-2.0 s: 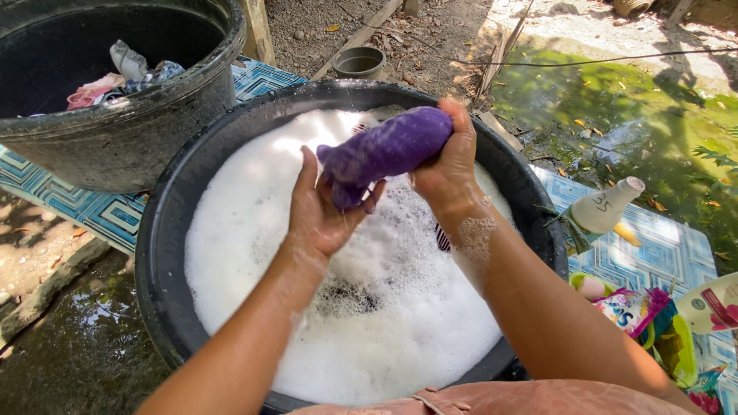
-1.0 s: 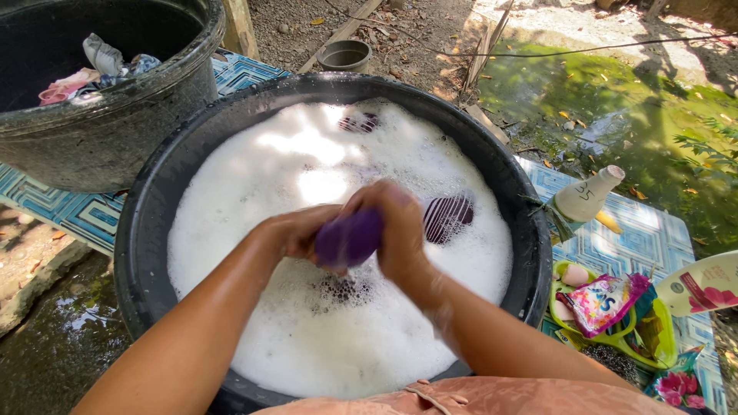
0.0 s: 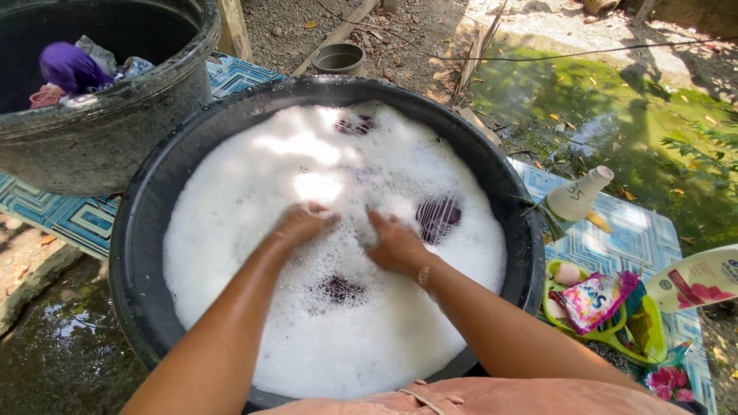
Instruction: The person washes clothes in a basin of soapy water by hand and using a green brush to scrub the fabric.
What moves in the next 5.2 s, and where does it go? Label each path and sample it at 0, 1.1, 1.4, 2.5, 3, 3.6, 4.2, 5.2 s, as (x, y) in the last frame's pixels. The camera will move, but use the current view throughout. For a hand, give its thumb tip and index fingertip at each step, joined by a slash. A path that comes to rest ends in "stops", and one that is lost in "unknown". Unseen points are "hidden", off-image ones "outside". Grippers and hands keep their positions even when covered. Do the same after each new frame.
orange patterned garment: hidden (341, 212) (327, 157) (344, 220) (378, 211) (375, 227) (371, 224) (349, 192)
dark striped garment: (437, 217) (437, 217) (437, 217) (437, 217) (437, 217) (425, 231) (414, 242) (419, 223)
left hand: (332, 214)/(325, 212) (356, 180)/(358, 184) (300, 79)/(307, 71) (338, 164)/(341, 180) (354, 187)/(366, 192) (370, 207)/(377, 196) (370, 208)/(371, 190) (366, 188)/(346, 141)
right hand: (362, 244)/(369, 215) (385, 174)/(385, 160) (362, 210)/(351, 216) (326, 173)/(321, 190) (415, 189)/(415, 197) (422, 192)/(419, 186) (415, 222)/(414, 202) (436, 198)/(432, 187)

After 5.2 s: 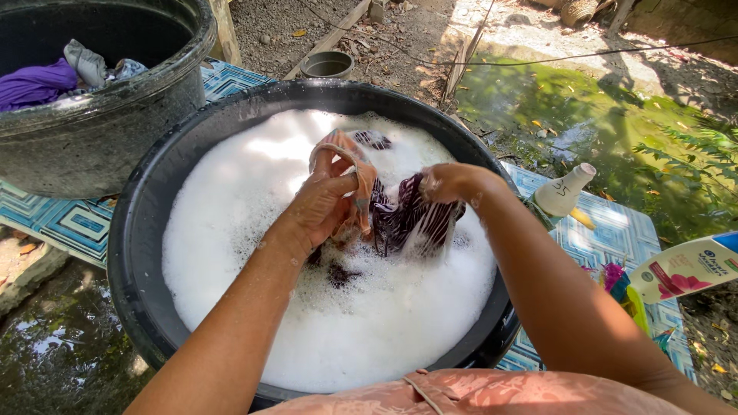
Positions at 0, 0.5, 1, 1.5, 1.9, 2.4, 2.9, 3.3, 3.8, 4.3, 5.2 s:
orange patterned garment: (351, 184) (339, 211) (346, 203) (337, 227) (362, 198) (358, 196) (370, 148) (371, 199) (372, 200) (407, 185) (353, 205)
dark striped garment: (415, 217) (416, 202) (389, 253) stops
white soap bar: hidden hidden (356, 155) (318, 180) hidden hidden hidden hidden hidden hidden hidden
left hand: (368, 179)/(346, 136) (356, 197)/(322, 162) (372, 204)/(337, 160) (349, 164)/(360, 157) (361, 147)/(389, 152) (353, 163)/(380, 180) (329, 81)/(405, 86) (344, 163)/(384, 165) (350, 145)/(404, 153) (379, 215)/(395, 177) (329, 173)/(367, 173)
right hand: (430, 193)/(426, 183) (416, 160)/(422, 161) (369, 144)/(361, 146) (298, 183)/(283, 181) (362, 143)/(353, 143) (358, 149)/(350, 151) (395, 148)/(348, 150) (381, 142)/(366, 158) (400, 144)/(395, 141) (426, 111)/(431, 130) (355, 163)/(353, 170)

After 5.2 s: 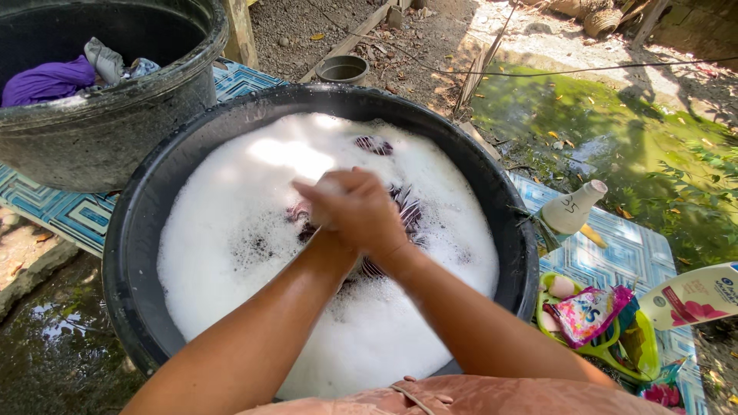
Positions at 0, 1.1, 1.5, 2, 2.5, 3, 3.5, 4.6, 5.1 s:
orange patterned garment: (352, 207) (340, 185) (349, 208) (382, 208) (335, 172) (351, 203) (376, 214) (379, 214) (397, 209)
left hand: (329, 175)/(368, 176) (283, 111)/(294, 134) (376, 162)/(390, 171) (395, 171)/(403, 186) (295, 97)/(308, 107) (358, 169)/(381, 176) (376, 174)/(386, 178) (373, 159)/(383, 173) (389, 168)/(401, 166)
right hand: (353, 166)/(351, 173) (393, 192)/(389, 191) (343, 177)/(333, 192) (400, 137)/(398, 152) (365, 228)/(361, 224) (331, 165)/(328, 176) (378, 181)/(389, 177) (391, 161)/(370, 174) (333, 178)/(337, 193)

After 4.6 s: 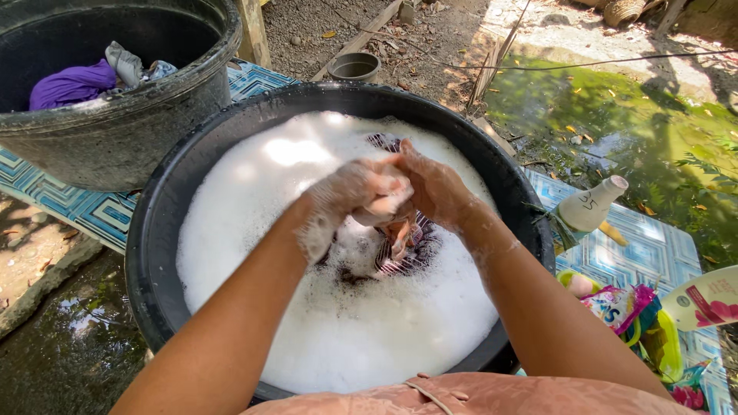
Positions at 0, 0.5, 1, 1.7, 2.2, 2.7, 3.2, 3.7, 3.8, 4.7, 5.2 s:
orange patterned garment: (390, 213) (408, 208) (405, 210) (372, 167) (370, 214) (399, 207) (402, 160) (395, 240) (416, 218) (393, 223) (368, 218)
left hand: (383, 159)/(394, 172) (400, 167)/(411, 165) (390, 166)/(404, 182) (304, 138)/(341, 156) (372, 163)/(393, 179) (392, 135)/(394, 146) (378, 109)/(402, 134) (401, 168)/(417, 182) (403, 169)/(418, 184) (369, 152)/(387, 167) (394, 165)/(415, 184)
right hand: (401, 160)/(381, 174) (343, 177)/(348, 193) (349, 191)/(354, 197) (400, 169)/(385, 151) (371, 164)/(378, 200) (404, 183)/(393, 189) (492, 95)/(468, 108) (370, 180)/(373, 204) (350, 197)/(362, 219) (389, 151)/(384, 163) (353, 197)/(358, 201)

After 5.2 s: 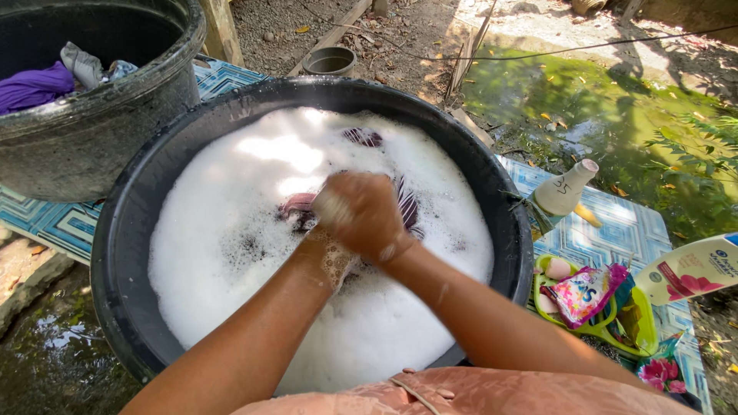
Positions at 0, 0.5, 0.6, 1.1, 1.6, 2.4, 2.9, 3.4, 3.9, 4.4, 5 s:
orange patterned garment: (344, 219) (376, 224) (381, 224) (355, 194) (345, 205) (375, 175) (383, 222) (346, 169) (350, 208) (367, 205) (383, 217)
left hand: (367, 164)/(390, 182) (353, 147)/(364, 163) (372, 162)/(362, 189) (349, 139)/(374, 153) (358, 160)/(372, 177) (312, 128)/(327, 148) (396, 193)/(398, 203) (313, 118)/(329, 112) (349, 162)/(373, 166) (365, 164)/(376, 174) (374, 181)/(380, 185)
right hand: (326, 199)/(332, 203) (380, 175)/(370, 183) (390, 195)/(383, 192) (336, 128)/(327, 137) (329, 188)/(331, 190) (456, 119)/(433, 124) (381, 143)/(380, 157) (353, 213)/(351, 212) (324, 185)/(333, 181) (360, 169)/(368, 165) (429, 168)/(424, 174)

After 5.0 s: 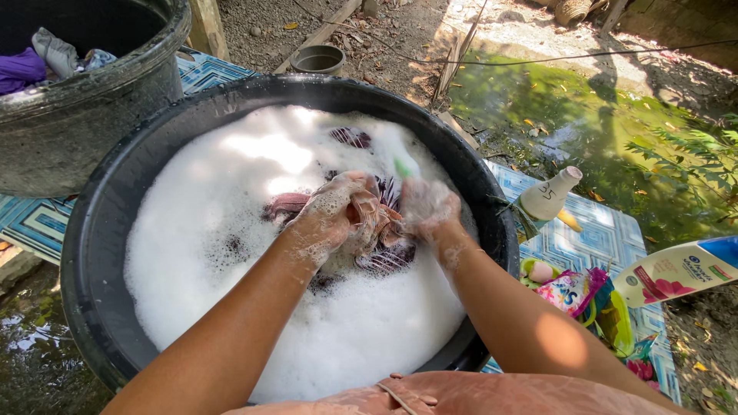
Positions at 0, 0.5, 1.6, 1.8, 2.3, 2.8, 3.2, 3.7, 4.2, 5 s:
orange patterned garment: (371, 217) (369, 201) (374, 225) (368, 226) (361, 154) (358, 210) (375, 210) (376, 173) (347, 208) (354, 219)
left hand: (363, 179)/(369, 184) (385, 161)/(393, 156) (364, 153)/(373, 179) (370, 149)/(366, 169) (314, 103)/(345, 129) (359, 145)/(376, 161) (364, 136)/(383, 158) (317, 107)/(334, 139) (361, 171)/(368, 180) (366, 160)/(373, 165)
right hand: (419, 167)/(413, 174) (360, 137)/(352, 158) (373, 181)/(376, 186) (379, 197)/(361, 182) (419, 89)/(398, 94) (340, 160)/(342, 166) (388, 167)/(391, 167) (458, 105)/(442, 122) (364, 149)/(361, 152) (365, 154)/(346, 157)

